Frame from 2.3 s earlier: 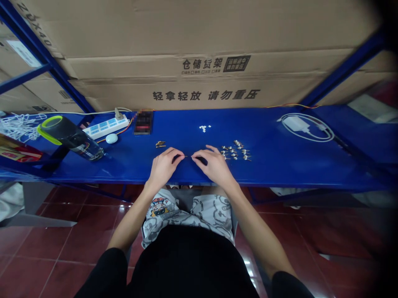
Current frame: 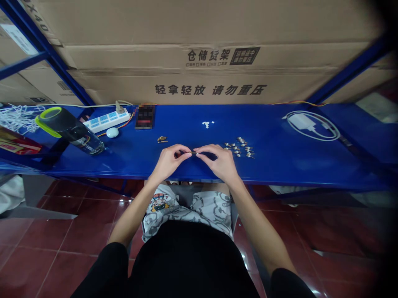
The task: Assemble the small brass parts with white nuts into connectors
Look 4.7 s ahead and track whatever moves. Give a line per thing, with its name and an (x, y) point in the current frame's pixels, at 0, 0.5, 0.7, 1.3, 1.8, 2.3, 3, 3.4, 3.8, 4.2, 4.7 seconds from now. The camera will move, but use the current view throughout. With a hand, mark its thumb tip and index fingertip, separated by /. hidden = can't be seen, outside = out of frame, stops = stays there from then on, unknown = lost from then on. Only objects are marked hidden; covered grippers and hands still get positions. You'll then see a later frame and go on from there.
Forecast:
left hand: (192, 154)/(191, 153) (194, 155)/(192, 154) (194, 156)/(193, 155) (194, 157)/(192, 157) (186, 151)/(189, 147) (182, 153)/(187, 146) stops
right hand: (198, 154)/(195, 153) (197, 155)/(193, 155) (197, 156)/(193, 155) (195, 157)/(192, 156) (195, 155)/(193, 157) (204, 150)/(196, 146) stops

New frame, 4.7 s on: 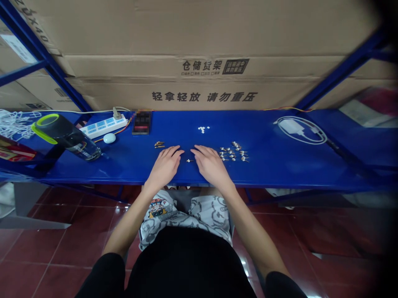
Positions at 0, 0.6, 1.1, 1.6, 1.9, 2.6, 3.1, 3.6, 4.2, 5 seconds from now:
small brass pin: hidden hidden hidden hidden hidden (180, 154) (187, 156) stops
left hand: (179, 158)/(184, 151) (179, 157)/(182, 151) (179, 156)/(179, 151) (176, 154)/(178, 148) (177, 155)/(180, 150) (176, 154)/(178, 154) (184, 157)/(185, 158) (185, 157)/(186, 158) stops
right hand: (198, 156)/(191, 149) (198, 156)/(190, 150) (197, 156)/(191, 150) (205, 141)/(199, 135) (203, 141)/(201, 137) (205, 150)/(198, 146) (197, 154)/(190, 152) (194, 156)/(191, 154) (193, 156)/(189, 158) (192, 159)/(194, 158)

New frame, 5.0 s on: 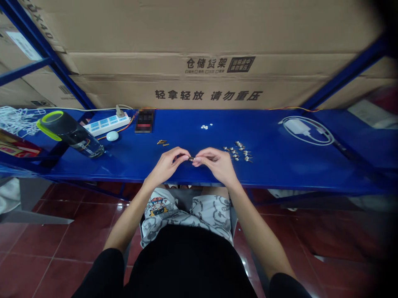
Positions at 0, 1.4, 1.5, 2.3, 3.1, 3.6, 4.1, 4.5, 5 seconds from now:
left hand: (189, 156)/(191, 158) (194, 158)/(193, 157) (193, 157)/(192, 157) (182, 156)/(190, 152) stops
right hand: (196, 158)/(197, 157) (196, 157)/(193, 156) (196, 157)/(193, 156) (197, 154)/(192, 155) (200, 158)/(192, 148) stops

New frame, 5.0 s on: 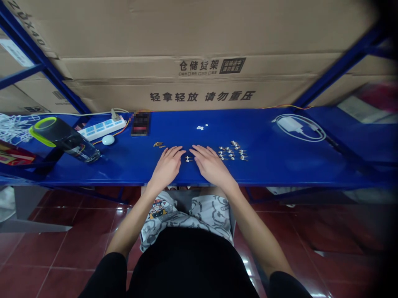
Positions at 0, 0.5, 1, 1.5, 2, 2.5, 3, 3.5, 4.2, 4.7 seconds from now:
small white nut: hidden hidden hidden hidden (198, 133) (196, 136) (190, 155) (190, 155) (190, 154) (188, 157)
left hand: (178, 158)/(186, 152) (179, 156)/(182, 150) (176, 155)/(184, 151) (177, 154)/(181, 153) (177, 155)/(178, 155) (179, 153)/(180, 155) (184, 155)/(185, 155) (186, 157)/(188, 158) (187, 157)/(189, 157) (190, 160)/(187, 156)
right hand: (197, 158)/(189, 150) (197, 159)/(189, 150) (209, 130)/(203, 126) (202, 133)/(201, 134) (201, 133)/(197, 133) (199, 137)/(196, 138) (192, 154)/(191, 153) (192, 156)/(190, 154) (190, 156)/(190, 153) (189, 160)/(188, 157)

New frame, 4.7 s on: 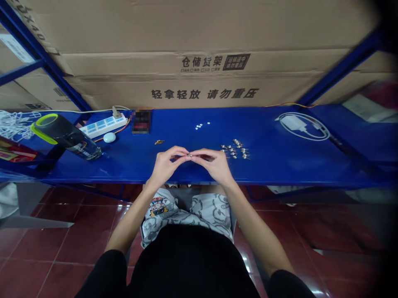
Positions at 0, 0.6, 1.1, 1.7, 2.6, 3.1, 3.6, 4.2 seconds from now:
left hand: (192, 158)/(189, 154) (189, 154)/(188, 155) (181, 148)/(186, 149) (177, 154)/(184, 149) (178, 154)/(183, 149) (178, 154)/(183, 149) (178, 154)/(183, 149) (177, 153)/(174, 147)
right hand: (191, 158)/(190, 155) (192, 155)/(192, 153) (194, 149)/(190, 151) (205, 155)/(194, 146) stops

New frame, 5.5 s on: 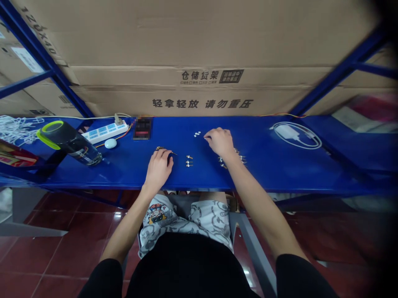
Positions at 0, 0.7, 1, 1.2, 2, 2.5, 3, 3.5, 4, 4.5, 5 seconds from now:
small brass pin: (175, 154) (178, 157) (184, 159) (186, 160) (186, 161) (187, 161) (188, 163) (195, 153) (188, 155) stops
small white nut: (205, 137) (195, 157) (191, 158) (190, 159) (188, 161) (188, 161) (188, 163) (194, 153) (188, 155) stops
left hand: (171, 156)/(173, 151) (174, 157)/(175, 158) (181, 159)/(182, 160) (184, 160)/(185, 162) (184, 161)/(185, 162) (185, 161)/(186, 162) (188, 165)/(187, 167) (181, 162)/(189, 152) (178, 162)/(188, 156) (179, 161)/(187, 160) (180, 162)/(188, 160)
right hand: (208, 138)/(204, 139) (199, 157)/(196, 157) (196, 161)/(190, 159) (194, 162)/(189, 160) (193, 164)/(187, 162) (193, 164)/(186, 163) (191, 166)/(187, 166) (199, 152)/(196, 155) (193, 155)/(191, 158) stops

